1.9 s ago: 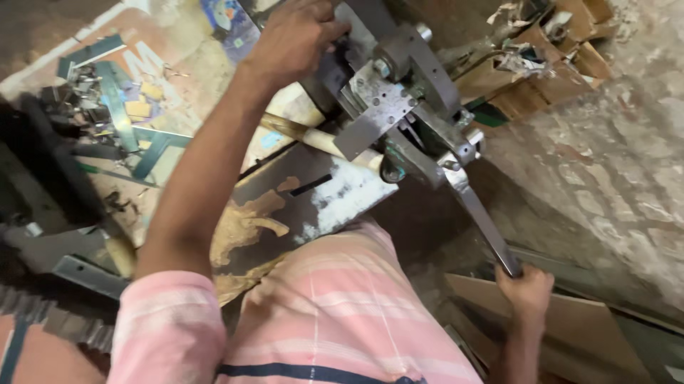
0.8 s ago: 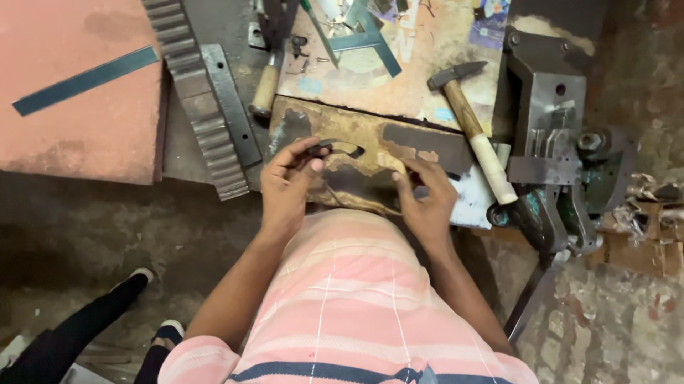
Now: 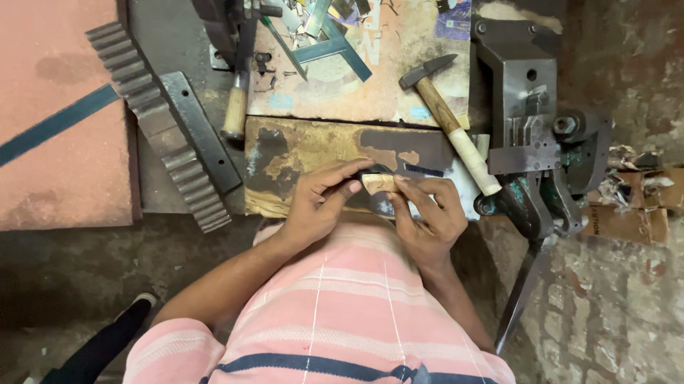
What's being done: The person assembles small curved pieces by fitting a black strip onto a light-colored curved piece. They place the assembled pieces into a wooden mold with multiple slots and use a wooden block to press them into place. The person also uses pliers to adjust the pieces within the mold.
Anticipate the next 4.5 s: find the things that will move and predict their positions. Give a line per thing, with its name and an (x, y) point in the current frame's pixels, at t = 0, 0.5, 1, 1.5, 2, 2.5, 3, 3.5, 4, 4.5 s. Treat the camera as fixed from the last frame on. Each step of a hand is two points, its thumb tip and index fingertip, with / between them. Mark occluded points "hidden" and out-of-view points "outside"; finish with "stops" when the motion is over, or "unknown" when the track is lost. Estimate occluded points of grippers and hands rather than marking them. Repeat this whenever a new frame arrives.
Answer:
curved black metal strip: (374, 170) (370, 174) (362, 170) (360, 174) (367, 177) (364, 173) (359, 173) (357, 177) (356, 183) (352, 187)
light curved wooden piece: (379, 183) (382, 182) (375, 175) (380, 173) (395, 181) (423, 174) (393, 183) (398, 186) (395, 173) (381, 173)
left hand: (358, 184)/(370, 163) (361, 184)/(373, 157) (368, 188)/(367, 151) (360, 185)/(362, 157) (360, 182)/(363, 159) (361, 183)/(358, 159) (360, 187)/(357, 162) (356, 189)/(356, 167) stops
right hand: (389, 192)/(399, 177) (394, 198)/(404, 179) (383, 193)/(394, 176) (382, 192)/(387, 175) (384, 195)/(391, 181) (404, 187)/(410, 174) (369, 203)/(369, 195) (379, 199)/(375, 185) (378, 197)/(382, 179) (371, 200)/(375, 179)

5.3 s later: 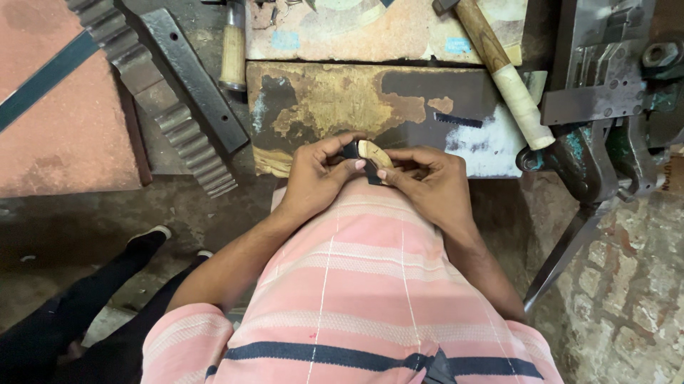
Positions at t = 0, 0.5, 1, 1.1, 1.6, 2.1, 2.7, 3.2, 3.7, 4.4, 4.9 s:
curved black metal strip: (361, 157) (357, 154) (378, 142) (378, 140) (380, 133) (398, 140) (389, 142) (392, 154) (315, 126) (492, 147) outside
light curved wooden piece: (375, 154) (371, 162) (372, 164) (371, 162) (373, 155) (391, 163) (398, 165) (415, 170) (460, 166) (552, 182) (631, 196)
metal lever of the bench cutter: (560, 256) (560, 256) (560, 256) (560, 256) (560, 256) (560, 256) (560, 256) (560, 256) (560, 256) (560, 256) (509, 261)
left hand: (360, 163)/(364, 136) (370, 176)/(369, 137) (359, 156)/(362, 121) (355, 152)/(360, 120) (347, 141)/(358, 119) (388, 155)/(388, 125) (383, 150)/(384, 148) (387, 149)/(384, 149) (325, 129)/(313, 133) (499, 163)/(503, 124) (654, 79)/outside
right hand: (382, 171)/(384, 152) (379, 176)/(386, 157) (382, 181)/(388, 150) (382, 179)/(391, 151) (383, 165)/(397, 136) (406, 165)/(413, 148) (407, 167)/(421, 148) (412, 169)/(427, 154) (446, 159)/(457, 143) (469, 168)/(471, 169) (475, 274)/(485, 283)

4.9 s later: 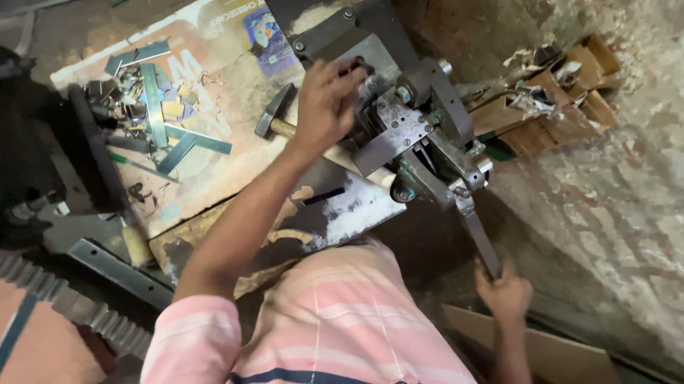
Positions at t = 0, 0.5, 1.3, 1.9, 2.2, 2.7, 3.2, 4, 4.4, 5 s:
curved black metal strip: (357, 68) (372, 74) (359, 90) (354, 98) (321, 76) (268, 205) (247, 229) (231, 204) (229, 222) (228, 224)
light curved wooden piece: (289, 235) (289, 235) (289, 235) (289, 235) (289, 235) (289, 235) (302, 187) (242, 210) (238, 225) (238, 233)
metal lever of the bench cutter: (479, 235) (507, 270) (480, 268) (475, 249) (247, 253) stops
left hand: (354, 93)/(364, 71) (361, 87)/(366, 82) (344, 99)/(350, 97) (337, 102)/(349, 96) (328, 93)/(316, 71) (261, 204)/(241, 198) (240, 229)/(234, 227) (255, 222)/(223, 199) (240, 227)/(228, 218) (208, 249)/(213, 225)
right hand: (475, 264)/(494, 265) (540, 324)/(573, 333) (490, 304)/(509, 312) (500, 300)/(519, 304) (497, 258)/(513, 240) (443, 338)/(418, 327) (305, 193)/(292, 171) (251, 206)/(231, 203) (251, 224)/(229, 221) (261, 239)/(261, 212)

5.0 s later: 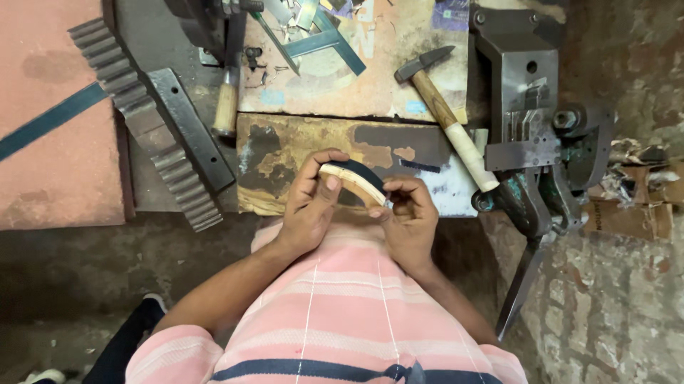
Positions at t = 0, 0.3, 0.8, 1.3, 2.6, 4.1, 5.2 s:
curved black metal strip: (359, 171) (357, 174) (360, 190) (365, 182) (368, 192) (356, 186) (367, 189)
light curved wooden piece: (355, 183) (349, 187) (350, 198) (359, 195) (367, 208) (360, 201) (363, 202)
left hand: (333, 180)/(344, 158) (329, 174)/(345, 149) (349, 190)/(364, 163) (347, 187)/(354, 166) (363, 222)/(361, 192) (360, 215)/(356, 183) (355, 200)/(356, 172)
right hand: (372, 207)/(390, 184) (360, 217)/(376, 188) (353, 219)/(364, 197) (364, 218)/(384, 191) (356, 222)/(374, 184) (361, 216)/(369, 194) (362, 217)/(380, 185)

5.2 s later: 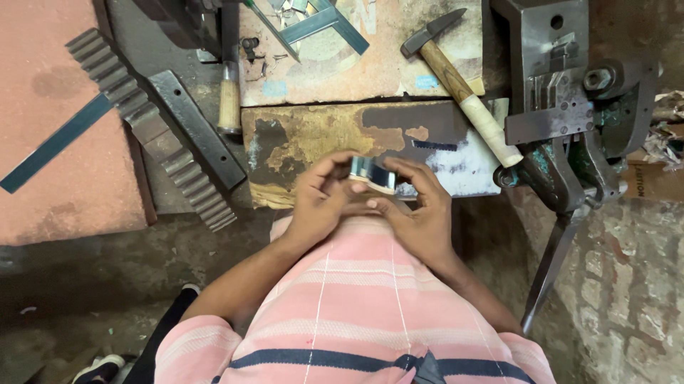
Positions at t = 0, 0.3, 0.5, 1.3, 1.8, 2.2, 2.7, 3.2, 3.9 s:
curved black metal strip: (373, 172) (365, 169) (365, 172) (379, 183) (398, 190) (390, 201) (417, 203) (447, 166) (437, 148)
light curved wooden piece: (371, 186) (364, 184) (364, 186) (376, 193) (397, 200) (409, 216) (430, 222) (446, 180) (431, 158)
left hand: (362, 185)/(361, 154) (346, 182)/(347, 141) (350, 185)/(353, 151) (361, 204)/(363, 157) (384, 213)/(383, 189) (384, 224)/(396, 191) (413, 218)/(422, 194) (435, 177)/(443, 153) (411, 133)/(433, 133)
right hand: (372, 201)/(387, 165) (378, 193)/(390, 154) (381, 194)/(389, 161) (398, 188)/(395, 168) (397, 204)/(413, 178) (424, 217)/(425, 199) (453, 218)/(444, 205) (457, 199)/(464, 178) (438, 192)/(450, 161)

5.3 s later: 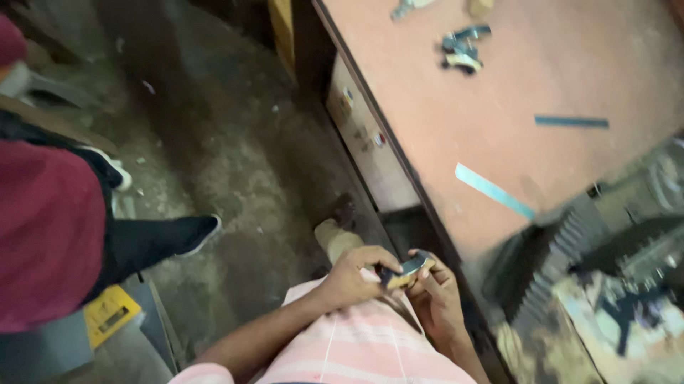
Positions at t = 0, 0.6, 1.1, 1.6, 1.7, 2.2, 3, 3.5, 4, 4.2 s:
curved black metal strip: (406, 267) (359, 47) (386, 28) (390, 56) (415, 41) (440, 14) outside (364, 29) (371, 56) (374, 32)
light curved wooden piece: (405, 279) (367, 48) (392, 29) (396, 57) (421, 40) (447, 14) outside (365, 39) (369, 66) (375, 43)
left hand: (396, 293)/(396, 271) (259, 91)/(264, 88) outside (338, 13)/outside (338, 12)/outside (331, 9)/outside outside (352, 45)/(355, 39) (347, 54)/(353, 53) (353, 29)/(358, 9)
right hand: (421, 266)/(411, 253) (349, 45)/(355, 37) (377, 31)/(391, 23) (384, 48)/(397, 44) (404, 38)/(416, 37) (426, 9)/(435, 15) outside (370, 43)/(370, 46) (387, 75)/(375, 78) (365, 86)/(373, 75)

